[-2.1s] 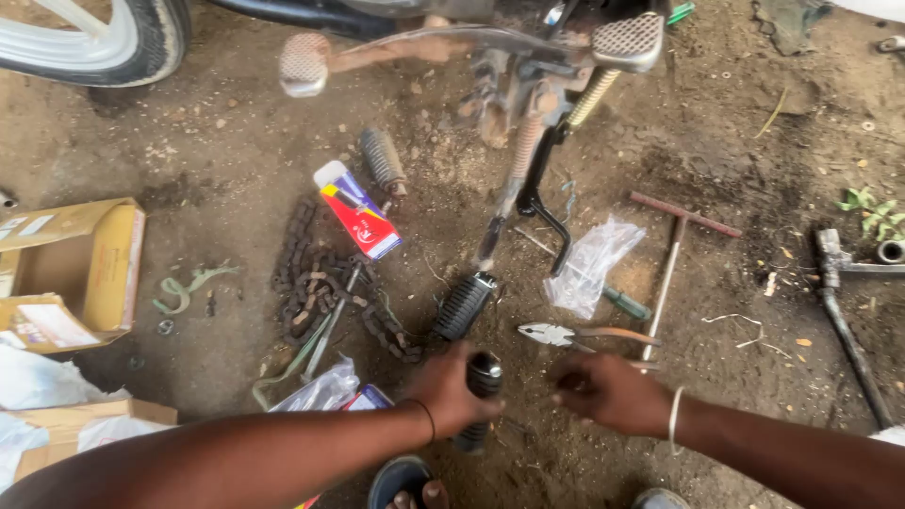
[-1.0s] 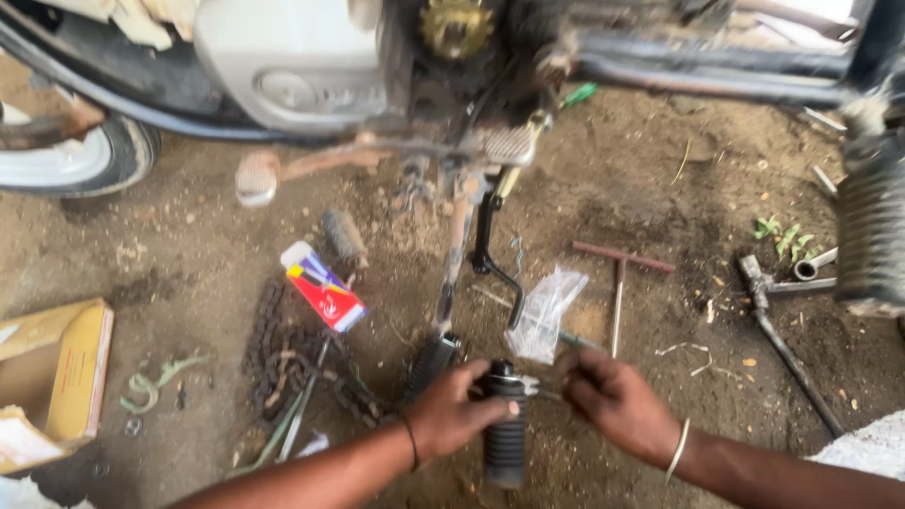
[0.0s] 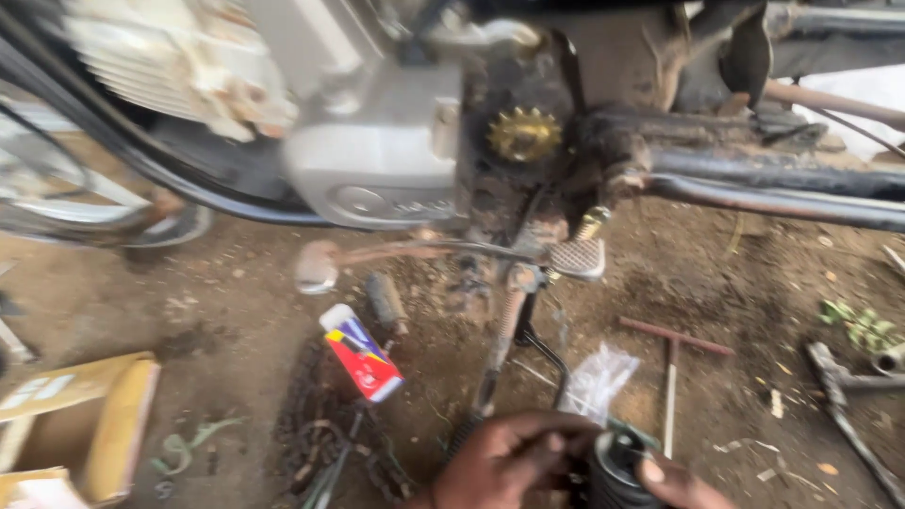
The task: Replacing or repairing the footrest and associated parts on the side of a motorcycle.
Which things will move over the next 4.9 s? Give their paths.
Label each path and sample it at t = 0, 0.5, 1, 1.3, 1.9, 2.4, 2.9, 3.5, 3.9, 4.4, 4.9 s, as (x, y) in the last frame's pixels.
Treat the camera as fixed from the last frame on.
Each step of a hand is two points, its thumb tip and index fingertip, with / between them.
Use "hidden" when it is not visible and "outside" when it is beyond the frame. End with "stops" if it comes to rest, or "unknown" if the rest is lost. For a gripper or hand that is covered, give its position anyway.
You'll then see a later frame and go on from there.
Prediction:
black ribbed rubber footrest: (622, 475) (548, 472) (455, 468) (461, 443) (483, 416) (476, 414) (506, 422) (491, 416) (497, 404) (525, 462) (487, 448)
small silver pivot pin: hidden hidden (406, 356) (421, 359) (412, 448) hidden hidden hidden hidden hidden hidden
left hand: (561, 443)/(586, 439) (480, 398)/(482, 394) (454, 349)/(444, 329) (462, 356)/(451, 339) (411, 455)/(418, 420) (460, 491)/(466, 464) (499, 420)/(494, 403) (505, 416)/(512, 417) (478, 410)/(505, 414) (478, 422)/(509, 440) (476, 417)/(489, 421)
right hand: (647, 468)/(590, 450) (608, 427)/(582, 399) (454, 462)/(470, 400) (461, 428)/(489, 379) (495, 396)/(506, 366) (497, 390)/(504, 367) (583, 428)/(538, 406) (556, 393)/(518, 386) (506, 442)/(511, 411) (550, 490)/(559, 464) (553, 457)/(529, 403)

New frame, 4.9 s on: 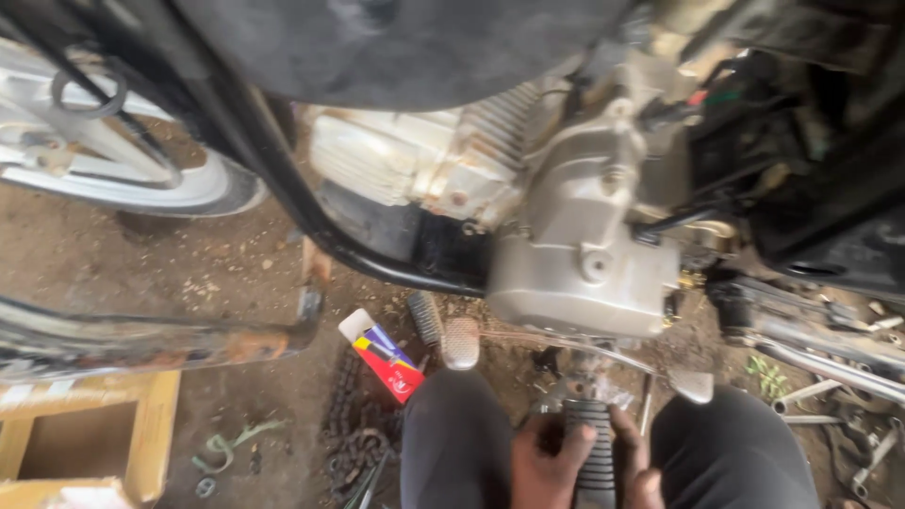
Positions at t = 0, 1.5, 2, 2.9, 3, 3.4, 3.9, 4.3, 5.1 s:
black ribbed rubber footrest: (590, 450) (570, 439) (573, 448) (567, 445) (562, 447) (557, 448) (529, 432) (519, 430) (576, 444)
small silver pivot pin: hidden hidden (584, 399) (595, 382) (598, 390) (584, 396) (591, 391) hidden hidden
left hand: (583, 427)/(582, 426) (515, 441)/(522, 415) (558, 394)/(588, 389) (596, 394)/(591, 377) (598, 397)/(596, 383) (584, 401)/(583, 391) (584, 392)/(592, 383) (588, 397)/(589, 377) (600, 416)/(604, 401)
right hand: (663, 468)/(614, 415) (614, 435)/(600, 449) (612, 434)/(599, 444) (605, 436)/(578, 435) (601, 434)/(583, 441) (599, 437)/(557, 421) (565, 449)/(541, 419) (552, 447)/(536, 422) (611, 456)/(583, 433)

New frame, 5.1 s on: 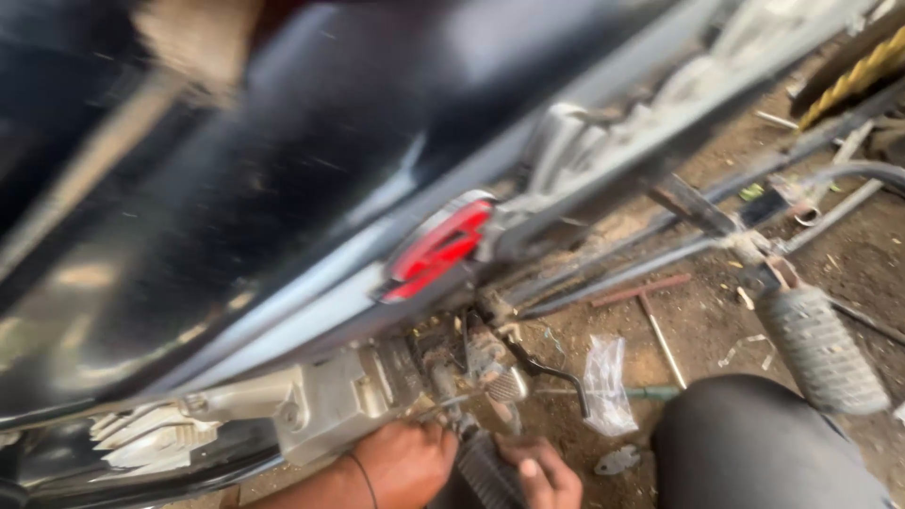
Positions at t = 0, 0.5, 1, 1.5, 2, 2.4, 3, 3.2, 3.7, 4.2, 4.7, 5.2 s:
black ribbed rubber footrest: (489, 471) (480, 469) (472, 468) (467, 469) (483, 467) (483, 467) (481, 460) (483, 460) (478, 454) (468, 464) (494, 459) (487, 458)
small silver pivot pin: hidden hidden hidden hidden hidden (457, 435) (450, 448) (450, 439) (446, 435) (434, 441) (438, 442) (444, 444)
left hand: (429, 462)/(430, 446) (422, 453)/(421, 442) (415, 458)/(414, 444) (413, 455)/(414, 442) (433, 460)/(433, 441) (427, 464)/(435, 439) (442, 453)/(448, 440) (445, 454)/(462, 427) (443, 440)/(464, 409) (424, 453)/(447, 419) (450, 459)/(464, 423) (450, 461)/(449, 434)
right hand: (525, 462)/(506, 451) (513, 456)/(498, 451) (511, 474)/(496, 460) (504, 477)/(489, 467) (525, 469)/(506, 458) (522, 479)/(507, 461) (525, 466)/(514, 462) (523, 469)/(510, 461) (519, 457)/(505, 448) (496, 441)/(496, 450) (521, 403)/(513, 415) (501, 469)/(512, 435)

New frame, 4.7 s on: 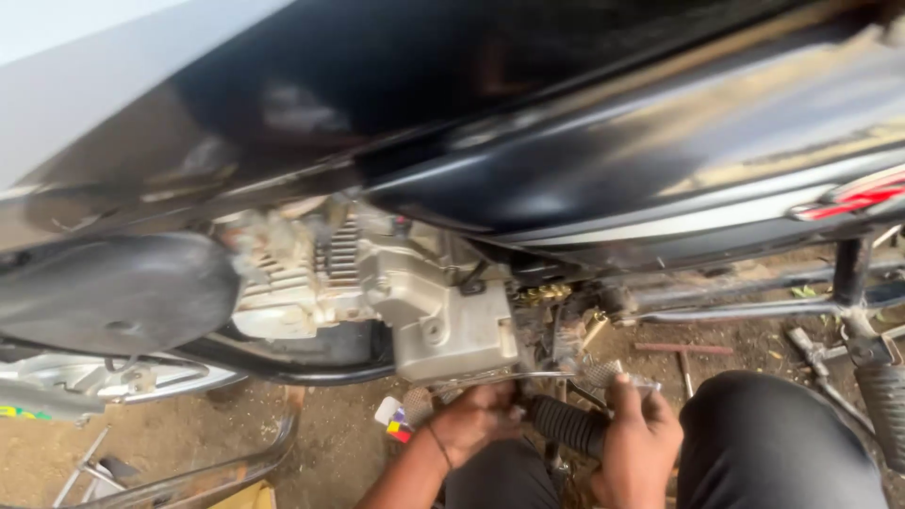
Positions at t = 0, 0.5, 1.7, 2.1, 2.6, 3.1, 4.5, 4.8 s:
black ribbed rubber footrest: (568, 424) (557, 422) (556, 428) (566, 430) (554, 412) (543, 421) (552, 432) (547, 438)
pliers with orange handles: (654, 462) (654, 462) (654, 462) (654, 462) (654, 462) (654, 462) (609, 392) (568, 395)
small silver pivot pin: (506, 397) (518, 399) hidden hidden hidden (522, 384) hidden hidden
left hand: (517, 414)/(527, 387) (524, 415)/(523, 391) (590, 437)/(571, 415) (592, 440)/(517, 391) (583, 436)/(514, 376) (583, 446)/(527, 370) (568, 443)/(543, 377) (556, 452)/(548, 385)
right hand: (621, 379)/(605, 388) (566, 437)/(580, 409) (598, 461)/(590, 444) (588, 462)/(587, 453) (618, 452)/(610, 447) (742, 471)/(701, 418) (689, 424)/(624, 395) (654, 429)/(585, 392)

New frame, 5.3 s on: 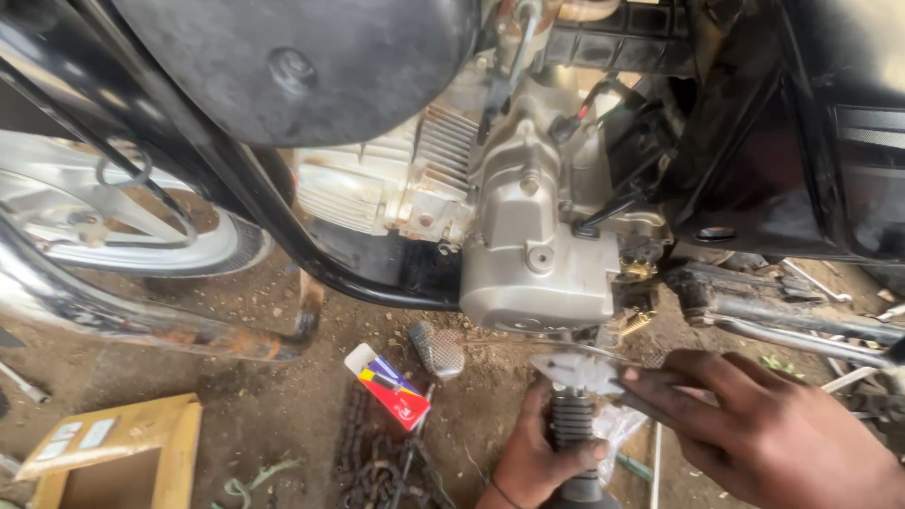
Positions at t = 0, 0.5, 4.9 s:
black ribbed rubber footrest: (573, 433) (576, 442) (593, 455)
left hand: (596, 451)/(570, 372) (600, 452)/(577, 374) (561, 417)/(566, 408)
right hand: (689, 441)/(633, 384) (661, 441)/(624, 392) unknown

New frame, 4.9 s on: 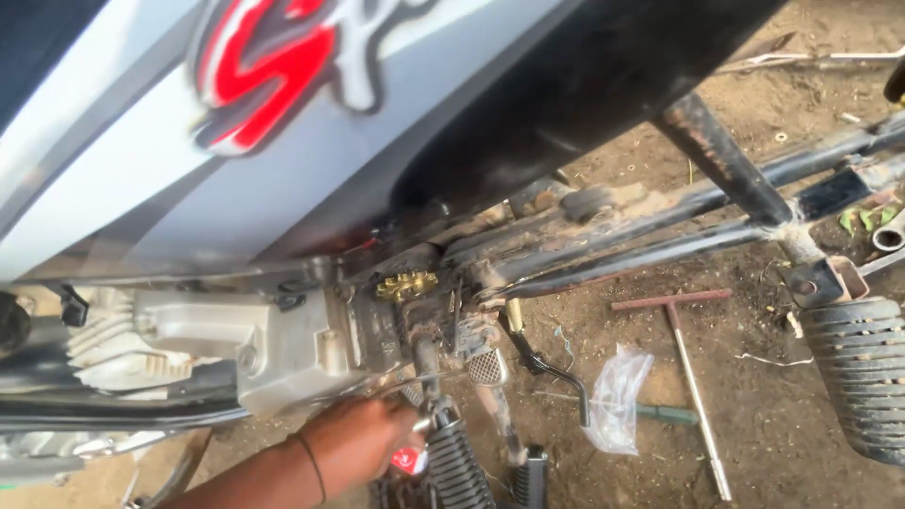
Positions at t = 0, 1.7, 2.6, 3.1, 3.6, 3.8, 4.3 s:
black ribbed rubber footrest: (457, 462) (450, 438) (459, 448) (451, 469) (439, 480) (439, 478) (432, 487)
pliers with orange handles: hidden hidden hidden hidden (478, 434) (437, 417) (401, 417)
small silver pivot pin: (421, 424) (419, 421) (425, 424) (428, 427) (464, 398) stops
left hand: (396, 446)/(405, 432) (401, 431)/(408, 412) (397, 438)/(421, 428) (438, 460)/(429, 415) outside/(434, 406) (431, 505)/(436, 406) outside/(432, 416)

